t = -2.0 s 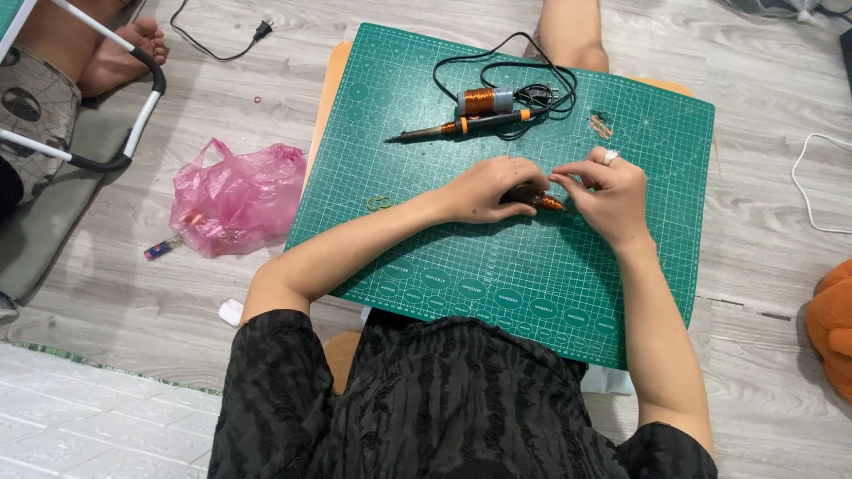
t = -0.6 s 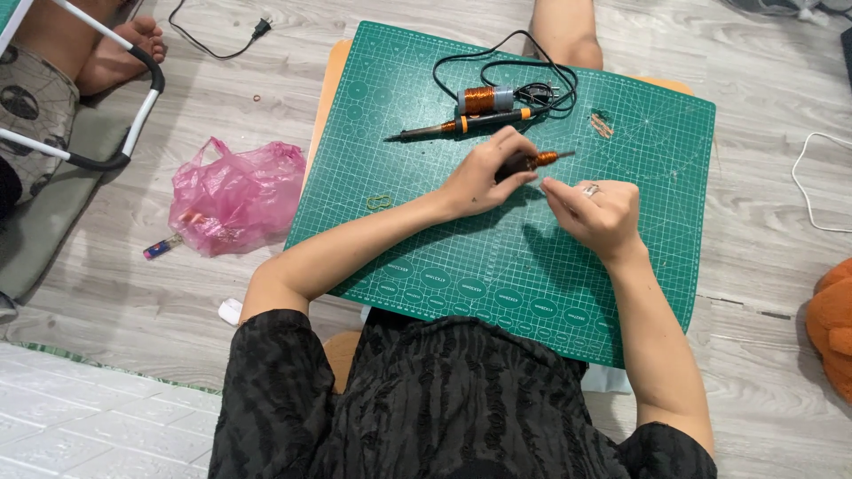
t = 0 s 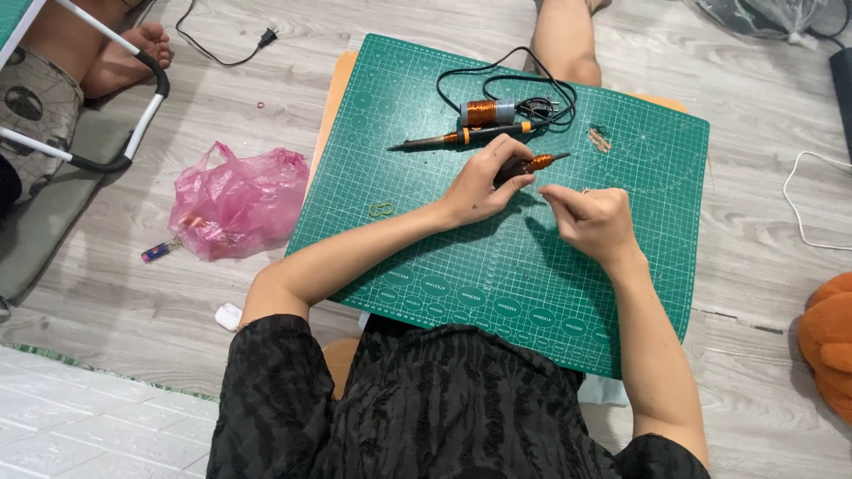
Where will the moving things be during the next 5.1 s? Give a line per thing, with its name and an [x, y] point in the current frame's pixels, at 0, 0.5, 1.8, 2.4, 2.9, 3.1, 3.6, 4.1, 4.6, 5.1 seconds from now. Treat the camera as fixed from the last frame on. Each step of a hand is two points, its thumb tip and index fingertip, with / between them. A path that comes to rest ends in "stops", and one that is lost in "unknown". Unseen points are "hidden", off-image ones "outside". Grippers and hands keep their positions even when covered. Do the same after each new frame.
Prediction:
screwdriver wrapped with copper wire: [528, 165] [541, 199] [537, 179] [546, 208] [545, 216] [541, 207] [535, 198] [535, 196] [537, 193] [535, 186]
left hand: [533, 175]/[535, 159] [539, 209]/[543, 199] [537, 190]/[544, 171] [549, 217]/[554, 204] [545, 228]/[547, 213] [548, 222]/[547, 196] [543, 207]/[541, 185] [538, 202]/[539, 185] stops

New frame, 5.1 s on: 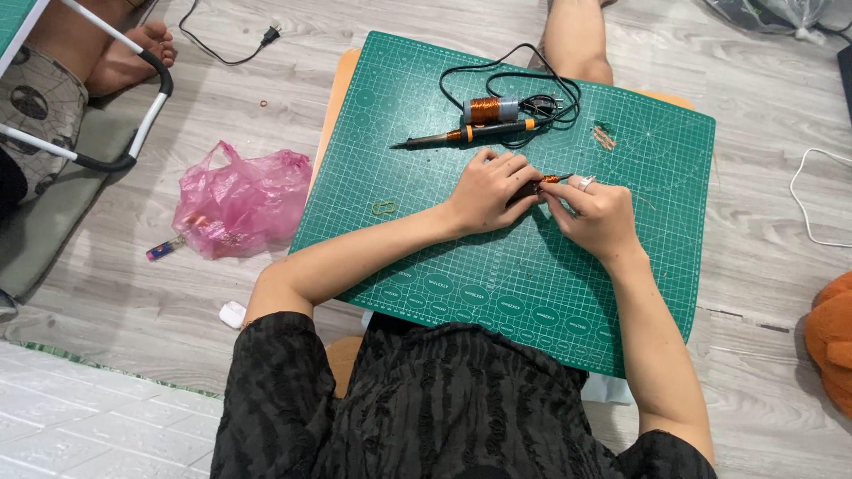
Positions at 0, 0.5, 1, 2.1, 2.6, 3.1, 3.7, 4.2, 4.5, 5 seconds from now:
screwdriver wrapped with copper wire: [535, 184] [533, 176] [541, 180] [541, 208] [542, 209] [541, 202] [538, 185] [536, 176] [546, 206] [542, 203]
left hand: [538, 196]/[538, 178] [534, 189]/[536, 171] [541, 192]/[546, 177] [539, 222]/[563, 181] [541, 226]/[564, 186] [542, 217]/[554, 176] [544, 195]/[539, 181] [537, 186]/[537, 175] [549, 217]/[548, 204] [546, 215]/[550, 186]
right hand: [549, 187]/[549, 190] [558, 190]/[543, 190] [566, 196]/[552, 192] [569, 179]/[567, 188] [564, 173]/[567, 189] [563, 174]/[568, 191] [556, 185]/[557, 191] [564, 190]/[549, 192] [567, 196]/[560, 187] [565, 182]/[567, 188]

